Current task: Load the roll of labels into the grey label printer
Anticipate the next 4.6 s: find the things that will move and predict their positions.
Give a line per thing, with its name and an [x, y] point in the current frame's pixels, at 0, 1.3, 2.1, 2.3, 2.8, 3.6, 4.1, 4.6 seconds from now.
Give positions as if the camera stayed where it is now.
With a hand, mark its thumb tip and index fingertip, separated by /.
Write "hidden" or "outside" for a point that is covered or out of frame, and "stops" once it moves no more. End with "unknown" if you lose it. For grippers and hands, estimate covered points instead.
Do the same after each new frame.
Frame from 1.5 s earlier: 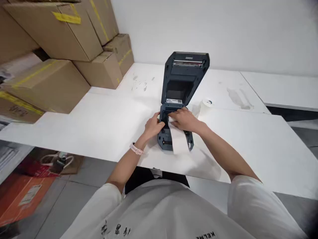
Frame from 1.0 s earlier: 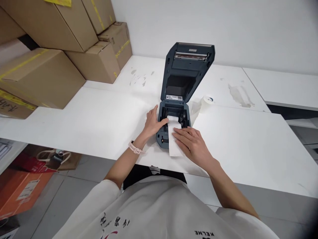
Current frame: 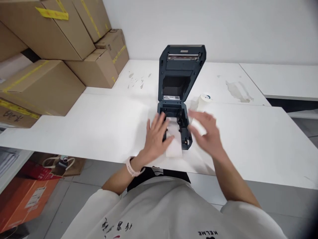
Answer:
grey label printer: [173, 106] [175, 122] [175, 122] [178, 119] [175, 105] stops
small narrow white label roll: [172, 121] hidden hidden hidden [172, 121] [213, 120] [207, 124] [207, 124]
large wide white label roll: [204, 102] [204, 102] [204, 102] [204, 102] [204, 102] [204, 102] [204, 102] [191, 108]
left hand: [174, 135]/[171, 119] [163, 138]/[154, 128] [172, 149]/[172, 164] [148, 135]/[156, 149] [165, 120]/[159, 107] [159, 122]/[160, 105] stops
right hand: [187, 125]/[185, 114] [189, 131]/[180, 125] [177, 139]/[176, 129] [185, 145]/[189, 122] [197, 52]/[197, 27] [209, 125]/[206, 116] [209, 108]/[216, 93] unknown

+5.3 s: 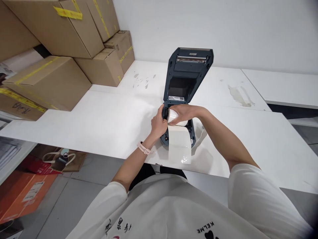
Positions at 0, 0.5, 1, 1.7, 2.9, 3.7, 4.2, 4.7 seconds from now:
grey label printer: [178, 101] [178, 104] [178, 104] [177, 104] [179, 105] [179, 125] stops
left hand: [164, 122]/[164, 104] [164, 121]/[165, 105] [165, 119]/[164, 106] [164, 120]/[165, 106] [161, 119]/[153, 110] [174, 129]/[170, 119] [176, 154]/[172, 164] [161, 142]/[161, 141]
right hand: [170, 124]/[169, 115] [175, 141]/[170, 129] [175, 147]/[169, 129] [173, 149]/[172, 137] [231, 55]/[204, 58] [191, 132]/[194, 117] [192, 132]/[192, 119] [177, 139]/[178, 130]

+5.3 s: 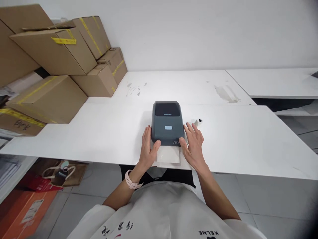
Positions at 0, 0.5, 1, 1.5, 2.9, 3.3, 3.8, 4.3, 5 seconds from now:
grey label printer: [167, 123] [168, 123] [168, 114] [167, 107] stops
small narrow white label roll: [198, 123] [198, 123] [198, 123] [198, 123] [198, 123] [193, 125] [212, 125] [166, 121] [166, 121]
large wide white label roll: [166, 120] [166, 120] [166, 120] [166, 120] [190, 106] stops
left hand: [159, 141]/[151, 126] [156, 139]/[151, 126] [149, 118]/[151, 107] [155, 123]/[155, 115] [155, 123]/[154, 113] [155, 124]/[154, 113] [155, 123]/[155, 113] [155, 123]/[155, 113] [161, 121]/[156, 112]
right hand: [180, 138]/[182, 125] [182, 137]/[183, 126] [187, 114]/[190, 95] [178, 74]/[184, 54] [193, 109]/[194, 96] [194, 127]/[191, 122] [212, 124]/[199, 123] [166, 120]/[162, 116] [170, 140]/[163, 137]

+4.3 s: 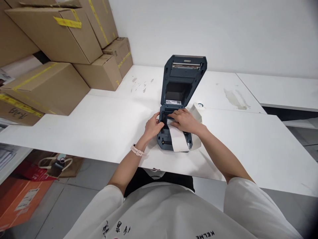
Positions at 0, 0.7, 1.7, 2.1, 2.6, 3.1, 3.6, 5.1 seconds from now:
grey label printer: [174, 108] [175, 109] [175, 109] [179, 120] [177, 126] [177, 127] [176, 127] [175, 129]
small narrow white label roll: [172, 123] [173, 123] [173, 134] stops
left hand: [161, 124]/[161, 113] [168, 122]/[163, 111] [169, 122]/[162, 111] [151, 113]/[147, 105] [171, 131]/[164, 120] [172, 132]/[168, 121] [172, 137]/[162, 122] [175, 153]/[175, 162]
right hand: [172, 121]/[169, 117] [177, 144]/[170, 140] [216, 80]/[212, 68] [216, 104]/[193, 103] [187, 136]/[179, 127] [187, 136]/[180, 130] [187, 137]/[181, 132] [187, 138]/[179, 132]

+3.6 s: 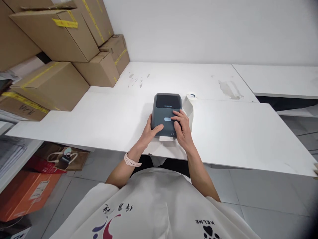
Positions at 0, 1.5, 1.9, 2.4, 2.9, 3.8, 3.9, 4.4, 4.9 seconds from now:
grey label printer: [167, 115] [166, 116] [166, 118] [168, 113] [168, 102] stops
small narrow white label roll: [168, 124] [168, 124] [168, 124] [168, 124] [168, 124] [198, 113] [211, 122] [202, 129] [202, 129]
large wide white label roll: [191, 100] [191, 100] [191, 100] [191, 100] [191, 100] [191, 100] [191, 100] [191, 100] [191, 89]
left hand: [163, 123]/[155, 112] [166, 137]/[167, 146] [164, 139]/[165, 146] [146, 121]/[148, 115] [159, 114]/[155, 106] [156, 116]/[158, 105] stops
right hand: [176, 123]/[171, 119] [176, 123]/[170, 119] [173, 124]/[168, 121] [183, 124]/[187, 111] [187, 75]/[195, 60] [195, 119]/[191, 112] [208, 126]/[206, 120] [198, 107]/[199, 94] [186, 96]/[184, 89]

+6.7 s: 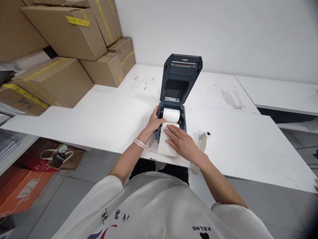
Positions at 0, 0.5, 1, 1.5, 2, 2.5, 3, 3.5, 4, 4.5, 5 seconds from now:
grey label printer: [172, 104] [173, 105] [174, 119] [173, 120] [173, 122] [173, 121] [172, 120] [175, 114] [173, 104] [173, 100] [173, 104]
large wide white label roll: [171, 115] [176, 120] [176, 120] [176, 120] [176, 120] [176, 120] [176, 120] [176, 120] [176, 120] [173, 109] [203, 106]
left hand: [165, 119]/[159, 105] [168, 130]/[156, 115] [149, 123]/[146, 116] [163, 126]/[153, 117] [158, 139]/[157, 144] [167, 146]/[161, 156] [157, 131]/[155, 121] [156, 118]/[157, 107] [159, 119]/[159, 109] stops
right hand: [166, 141]/[164, 131] [214, 60]/[206, 53] [192, 124]/[180, 115] [181, 136]/[177, 125] [181, 136]/[177, 125] [173, 133]/[173, 125] [185, 137]/[188, 123] [199, 123]/[199, 107] [185, 86]/[191, 70] [173, 121]/[165, 102] [198, 110]/[204, 96]

